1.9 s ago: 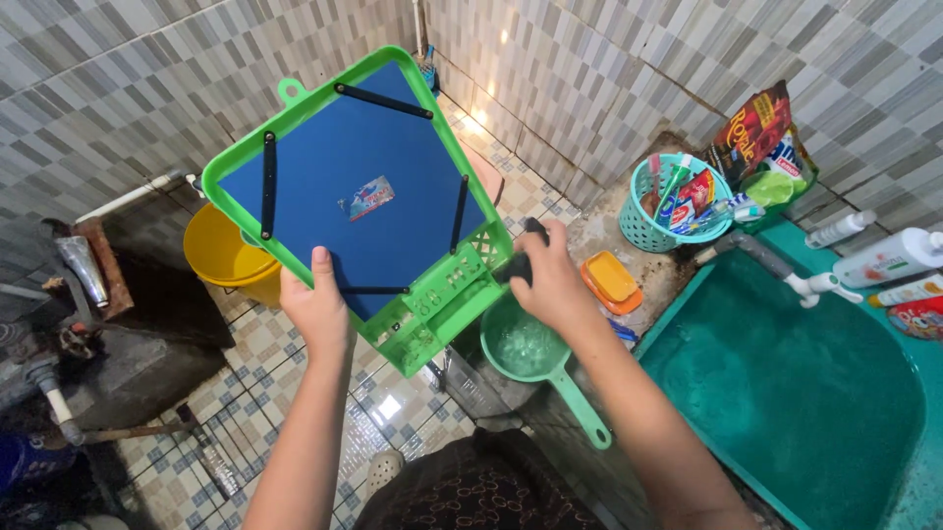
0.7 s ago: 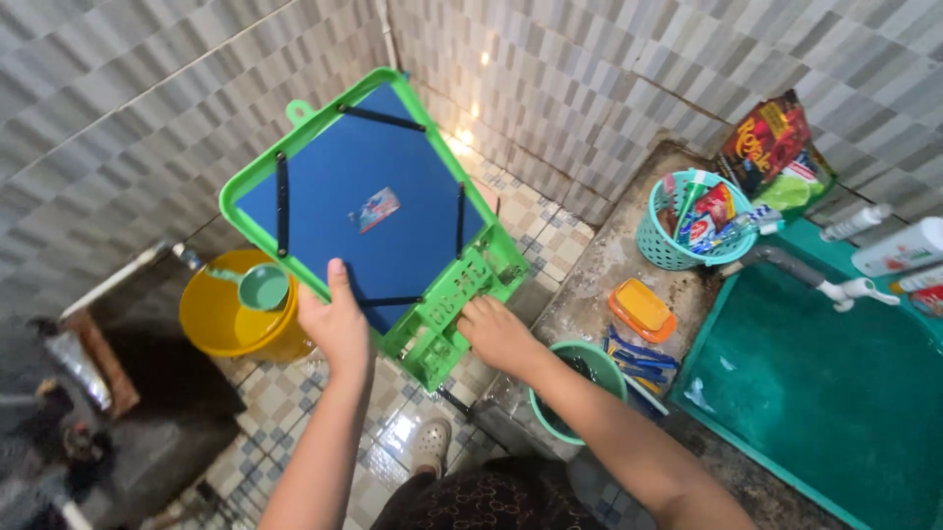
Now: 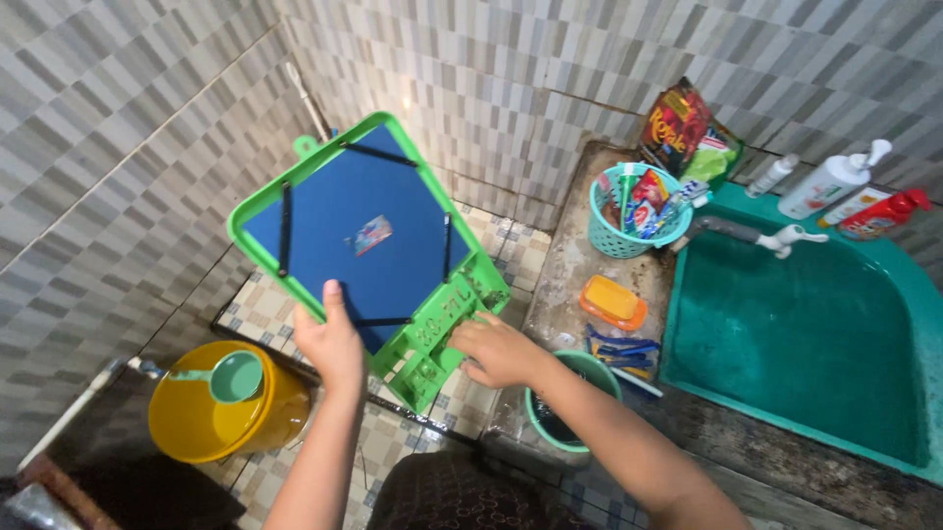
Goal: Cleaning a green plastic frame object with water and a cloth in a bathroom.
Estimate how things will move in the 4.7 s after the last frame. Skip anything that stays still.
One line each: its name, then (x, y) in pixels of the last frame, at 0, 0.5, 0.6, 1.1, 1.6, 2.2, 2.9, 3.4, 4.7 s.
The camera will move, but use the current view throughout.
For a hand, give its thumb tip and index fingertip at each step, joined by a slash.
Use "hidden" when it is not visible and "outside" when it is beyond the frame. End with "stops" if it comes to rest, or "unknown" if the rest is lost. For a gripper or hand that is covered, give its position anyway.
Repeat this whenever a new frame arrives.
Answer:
green plastic frame with blue panel: (371, 256) (402, 266) (404, 269) (372, 283) (367, 290) (396, 305) (362, 336) (345, 336) (347, 286)
black cloth: (557, 418) (557, 418) (557, 418) (557, 418) (557, 418) (576, 381) (524, 353) (475, 365) (455, 341)
left hand: (331, 284)/(331, 298) (364, 295)/(358, 293) (368, 299)/(362, 296) (338, 316)/(331, 314) (335, 327)/(330, 328) (356, 345)/(350, 338) (322, 378)/(315, 374) (295, 374)/(293, 371) (307, 337)/(303, 346)
right hand: (467, 369)/(448, 344) (496, 367)/(484, 363) (501, 370)/(497, 366) (561, 320)/(560, 317) (573, 349)/(580, 357) (560, 392)/(560, 377) (495, 336)/(484, 303) (493, 364)/(478, 353) (486, 332)/(472, 328)

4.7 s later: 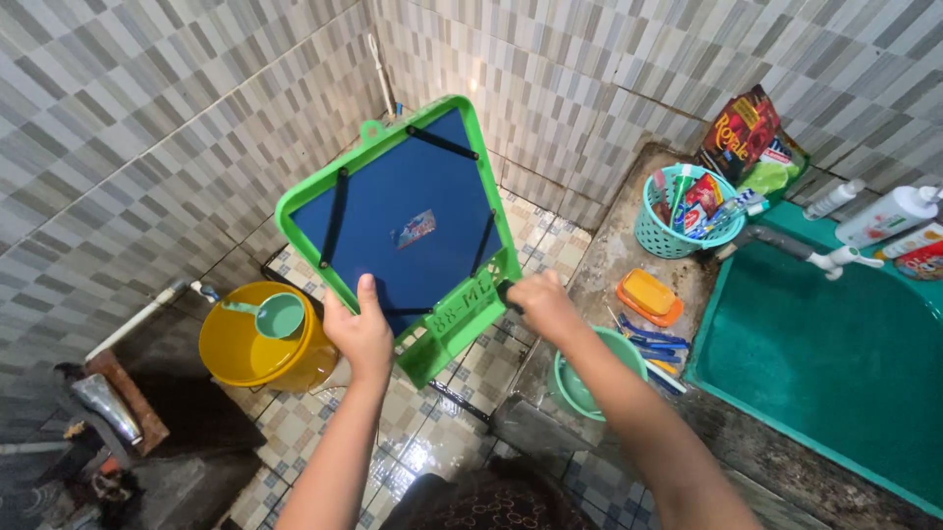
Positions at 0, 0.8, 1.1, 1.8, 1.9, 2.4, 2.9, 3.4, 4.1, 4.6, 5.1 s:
green plastic frame with blue panel: (408, 238) (420, 243) (469, 280) (494, 319) (500, 326) (478, 305) (467, 296) (439, 300) (417, 285) (424, 261) (382, 223)
black cloth: (508, 294) (589, 356) (576, 326) (586, 385) (596, 392) (615, 352) (604, 351) (641, 348) (583, 316) (541, 300) (542, 272)
left hand: (367, 278)/(361, 287) (379, 289)/(374, 285) (429, 318)/(424, 314) (450, 359)/(442, 349) (457, 366)/(449, 361) (442, 362)/(433, 359) (426, 354)/(424, 362) (399, 373)/(390, 357) (381, 343)/(386, 355) (384, 304)/(377, 296) (340, 277)/(347, 278)
right hand: (524, 307)/(511, 301) (577, 361)/(582, 349) (565, 333)/(568, 318) (578, 399)/(574, 378) (586, 401)/(578, 382) (601, 371)/(596, 351) (590, 369)/(577, 335) (602, 347)/(614, 326) (572, 321)/(578, 289) (543, 316)/(526, 294) (536, 280)/(544, 247)

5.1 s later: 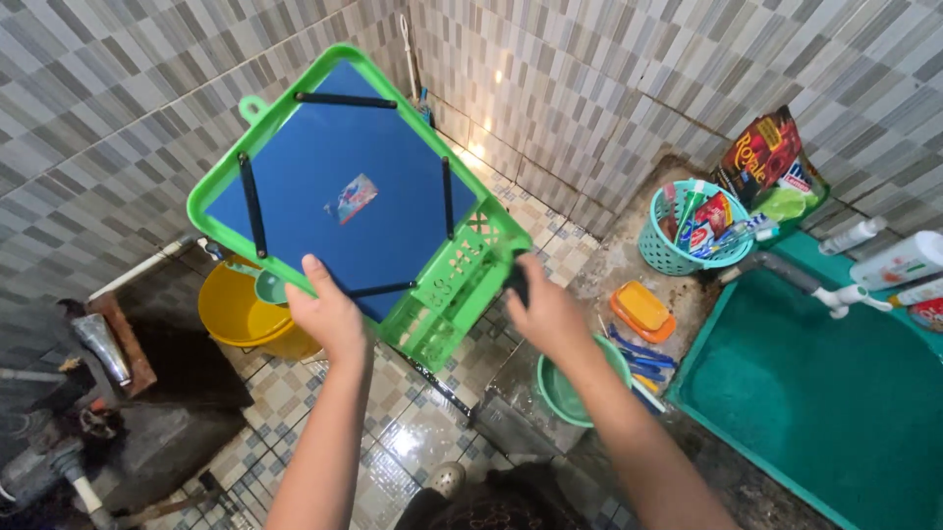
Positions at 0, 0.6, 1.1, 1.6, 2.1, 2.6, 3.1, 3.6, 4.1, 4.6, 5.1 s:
green plastic frame with blue panel: (359, 209) (396, 186) (377, 147) (372, 141) (374, 153) (401, 156) (395, 145) (369, 146) (417, 163) (414, 174) (494, 169)
black cloth: (517, 280) (473, 276) (445, 272) (427, 261) (412, 258) (454, 279) (489, 306) (563, 383) (522, 269) (504, 232) (559, 337)
left hand: (307, 259)/(317, 260) (346, 225)/(349, 238) (327, 200)/(337, 210) (323, 201)/(338, 207) (316, 209)/(340, 217) (350, 215)/(361, 220) (346, 207)/(348, 209) (321, 208)/(334, 212) (361, 209)/(372, 215) (358, 211)/(372, 220) (459, 203)/(437, 184)
right hand: (515, 287)/(530, 254) (468, 301)/(472, 283) (429, 302)/(432, 276) (420, 286)/(427, 263) (426, 273)/(428, 252) (468, 303)/(465, 296) (498, 313)/(491, 311) (566, 400)/(562, 371) (527, 286)/(527, 260) (511, 244)/(512, 224) (554, 351)/(562, 333)

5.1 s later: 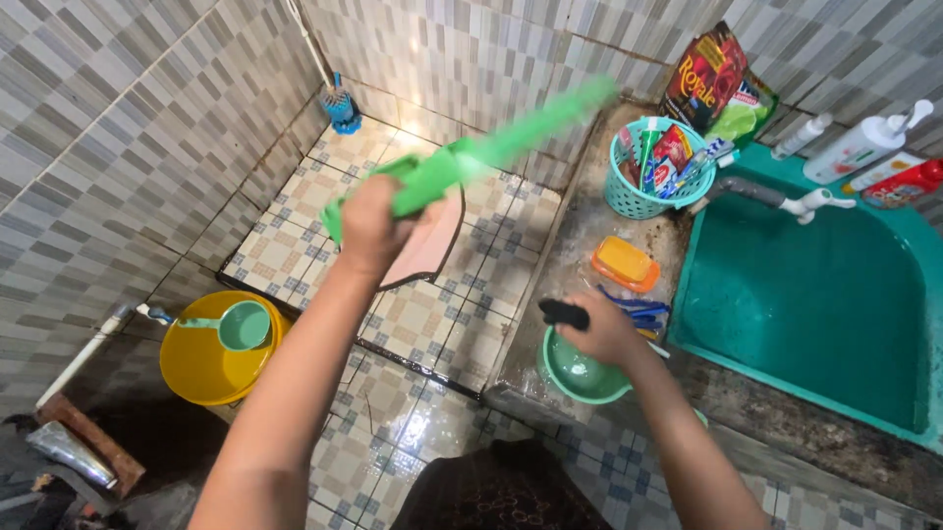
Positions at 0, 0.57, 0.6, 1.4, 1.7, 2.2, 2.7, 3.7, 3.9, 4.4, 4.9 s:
green plastic frame with blue panel: (460, 162) (500, 169) (500, 165) (388, 228) (401, 243) (419, 261) (376, 255) (332, 212) (334, 214) (368, 232) (352, 254)
black cloth: (563, 314) (567, 352) (566, 352) (578, 289) (529, 234) (528, 299) (490, 261) (508, 248) (553, 241) (501, 283) (505, 291)
left hand: (431, 208)/(402, 194) (462, 190)/(442, 186) (459, 188)/(440, 185) (352, 267)/(335, 263) (365, 278)/(345, 272) (378, 282)/(357, 284) (335, 291)/(316, 290) (296, 258)/(282, 255) (300, 263)/(289, 259) (329, 267)/(320, 266) (298, 281)/(304, 291)
right hand: (563, 329)/(565, 309) (562, 360)/(567, 342) (562, 361)/(565, 341) (584, 293)/(571, 279) (538, 233)/(527, 227) (545, 313)/(521, 291) (506, 276)/(506, 265) (521, 246)/(513, 241) (535, 244)/(556, 237) (511, 317)/(496, 269) (526, 297)/(514, 287)

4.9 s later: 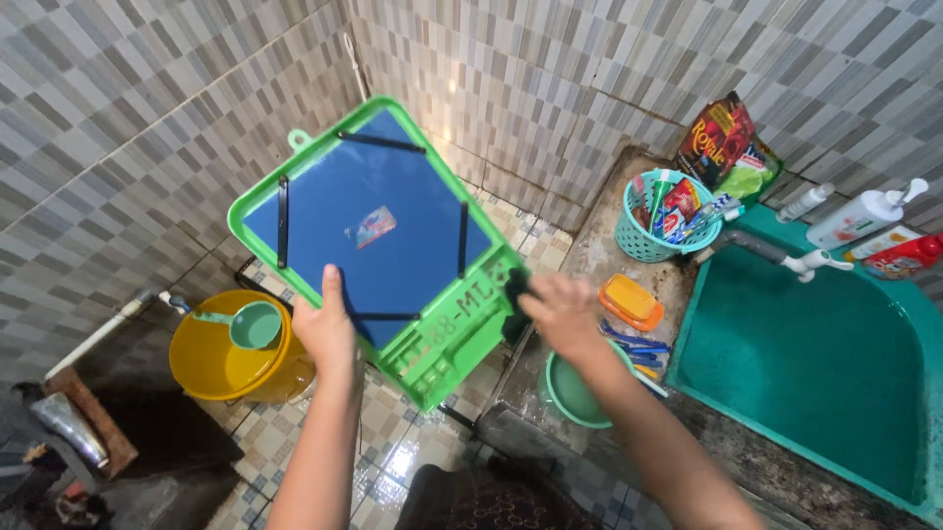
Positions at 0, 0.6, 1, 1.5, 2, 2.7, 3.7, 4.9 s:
green plastic frame with blue panel: (380, 250) (369, 250) (389, 251) (399, 255) (360, 268) (375, 274) (375, 282) (379, 257)
black cloth: (517, 302) (546, 292) (517, 290) (515, 289) (505, 313) (501, 332) (520, 284) (480, 305)
left hand: (329, 269)/(332, 280) (329, 286)/(319, 284) (353, 296)/(343, 295) (363, 301)/(354, 293) (347, 345)/(359, 367) (364, 352)/(365, 351) (339, 330)/(362, 343) (351, 311)/(370, 320)
right hand: (536, 310)/(526, 298) (554, 299)/(554, 281) (515, 292)/(507, 287) (505, 286)/(505, 280) (499, 314)/(508, 293) (506, 326)/(511, 319) (526, 285)/(534, 250) (480, 314)/(493, 286)

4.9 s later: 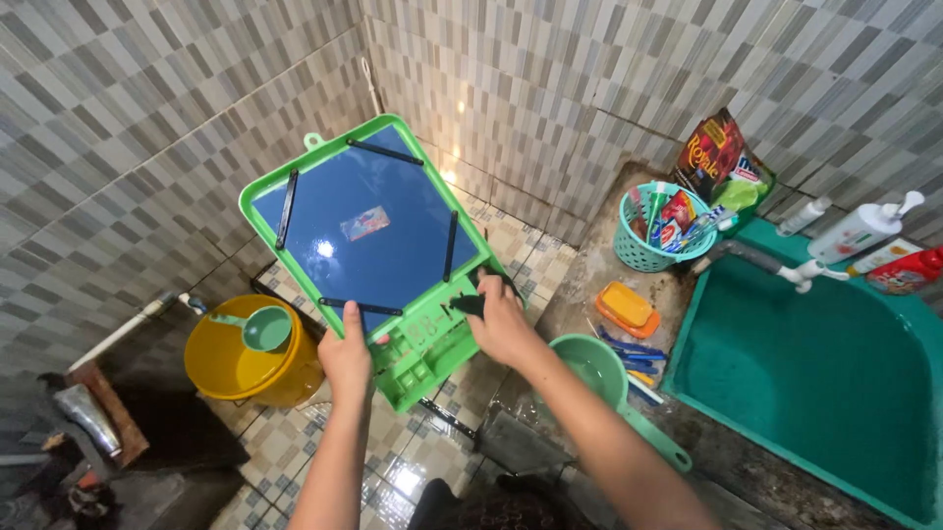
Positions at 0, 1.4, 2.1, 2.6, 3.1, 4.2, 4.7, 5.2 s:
green plastic frame with blue panel: (377, 256) (366, 267) (370, 248) (393, 223) (484, 194) (384, 216) (421, 225) (406, 239)
black cloth: (471, 305) (456, 337) (482, 308) (483, 315) (519, 305) (563, 334) (524, 271) (520, 324)
left hand: (349, 304)/(367, 315) (330, 320)/(356, 323) (345, 310)/(360, 314) (361, 282)/(366, 295) (415, 246)/(410, 239) (358, 281)/(361, 290) (388, 281)/(388, 288) (370, 280)/(381, 293)
right hand: (471, 313)/(485, 287) (465, 331)/(456, 320) (496, 316)/(482, 284) (488, 330)/(486, 286) (531, 305)/(524, 291) (562, 336)/(561, 324) (525, 286)/(521, 260) (530, 328)/(513, 296)

